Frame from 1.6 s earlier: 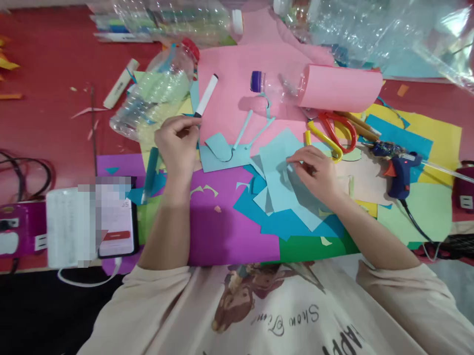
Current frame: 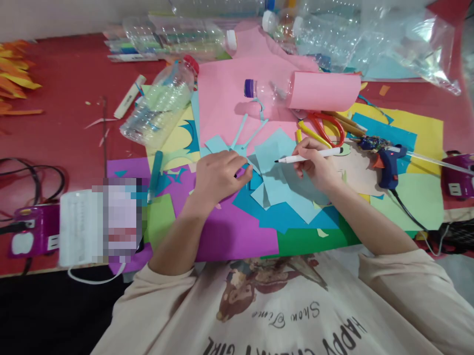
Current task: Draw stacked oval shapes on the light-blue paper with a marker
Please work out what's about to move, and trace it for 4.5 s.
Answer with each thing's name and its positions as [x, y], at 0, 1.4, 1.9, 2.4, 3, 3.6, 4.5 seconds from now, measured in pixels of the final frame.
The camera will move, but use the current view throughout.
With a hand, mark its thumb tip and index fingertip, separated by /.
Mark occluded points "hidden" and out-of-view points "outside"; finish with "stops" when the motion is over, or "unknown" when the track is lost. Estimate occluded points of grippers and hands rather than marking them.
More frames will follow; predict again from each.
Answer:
white marker pen: [310, 155] [325, 162] [313, 158] [307, 164] [302, 170] [299, 173] [300, 174]
left hand: [249, 165]/[246, 168] [272, 197]/[286, 190] [270, 194]/[281, 186] stops
right hand: [296, 149]/[300, 158] [304, 156]/[303, 166] [318, 138]/[293, 148] [289, 162]/[291, 166] [286, 167]/[292, 172] [281, 171]/[287, 175] [283, 174]/[290, 179]

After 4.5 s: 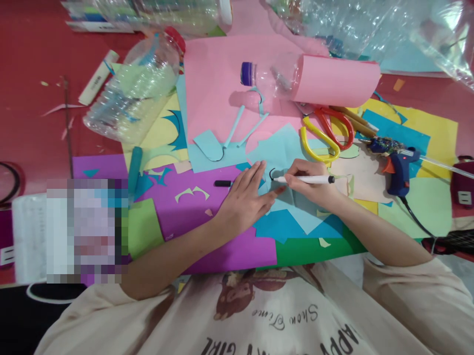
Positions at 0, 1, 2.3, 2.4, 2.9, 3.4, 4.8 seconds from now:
white marker pen: [304, 179] [308, 171] [310, 176] [310, 176] [314, 175] [326, 174] [319, 160]
left hand: [270, 199]/[284, 187] [269, 198]/[284, 187] [271, 200]/[283, 188] [271, 200]/[283, 188] [272, 199]/[284, 187] [271, 199]/[285, 187] [262, 210]/[268, 197]
right hand: [284, 178]/[291, 185] [290, 167]/[295, 176] [292, 174]/[301, 183] [292, 174]/[300, 184] [298, 171]/[309, 180] [307, 164]/[313, 176] [305, 152]/[293, 150]

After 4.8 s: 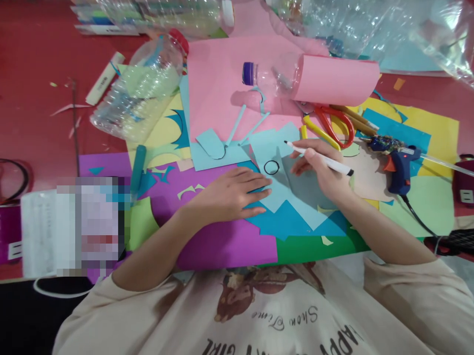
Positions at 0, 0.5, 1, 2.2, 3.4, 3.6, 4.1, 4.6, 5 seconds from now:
white marker pen: [319, 158] [322, 168] [307, 178] [302, 184] [303, 188] [303, 188] [306, 186] [307, 184] [309, 182]
left hand: [263, 208]/[268, 195] [263, 204]/[270, 192] [264, 200]/[268, 192] [263, 191]/[268, 184] stops
right hand: [305, 149]/[293, 148] [295, 162]/[295, 168] [282, 175]/[288, 178] [278, 182]/[282, 185] [278, 192]/[286, 196] [279, 193]/[287, 197] [283, 192]/[295, 196] [286, 192]/[300, 193] [288, 190]/[303, 191]

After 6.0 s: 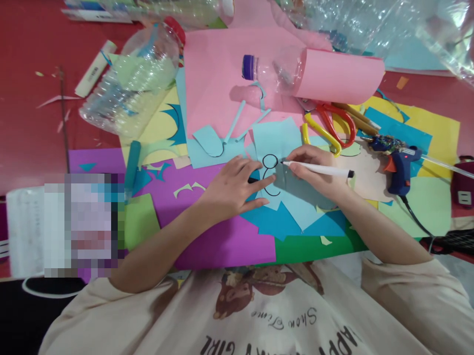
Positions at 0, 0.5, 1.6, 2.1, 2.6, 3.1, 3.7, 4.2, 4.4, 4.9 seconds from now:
white marker pen: [318, 169] [310, 173] [314, 178] [315, 183] [313, 187] [332, 164] [320, 171] [308, 176] stops
light-blue paper sheet: [276, 164] [275, 165] [275, 165] [275, 165] [275, 165] [276, 175] [281, 190] stops
left hand: [266, 200]/[274, 180] [266, 199]/[276, 181] [266, 198]/[276, 180] [266, 199]/[276, 180] [267, 201]/[275, 180] [267, 207]/[276, 190] [269, 219]/[284, 197] [270, 224]/[285, 201] stops
right hand: [288, 164]/[288, 163] [283, 170]/[286, 173] [288, 178]/[297, 180] [290, 184]/[298, 187] [290, 193]/[296, 195] [303, 148]/[288, 156] [290, 167]/[300, 179] [280, 176]/[294, 183] stops

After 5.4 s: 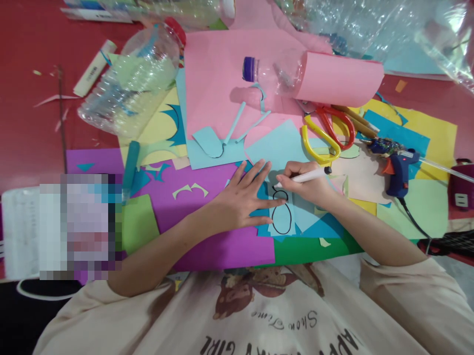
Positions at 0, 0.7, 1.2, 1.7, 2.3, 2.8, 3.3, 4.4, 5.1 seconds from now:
white marker pen: [302, 177] [302, 175] [305, 172] [311, 168] [318, 165] [321, 165] [327, 160] [312, 178] [316, 172]
right hand: [276, 177]/[290, 185] [276, 171]/[288, 179] [280, 163]/[290, 172] [287, 159]/[298, 169] [296, 158]/[308, 169] [299, 161]/[314, 170] [303, 159]/[313, 170] [289, 176]/[304, 184] [294, 167]/[305, 177]

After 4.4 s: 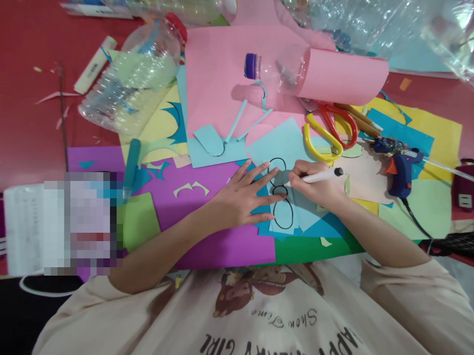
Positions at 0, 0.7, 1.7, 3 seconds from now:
white marker pen: [314, 177] [318, 171] [325, 161] [304, 169]
left hand: [270, 216]/[284, 198] [270, 215]/[285, 197] [270, 216]/[284, 198] [259, 174]/[256, 169]
right hand: [290, 175]/[306, 183] [295, 166]/[307, 176] [298, 153]/[309, 167] [297, 170]/[293, 169]

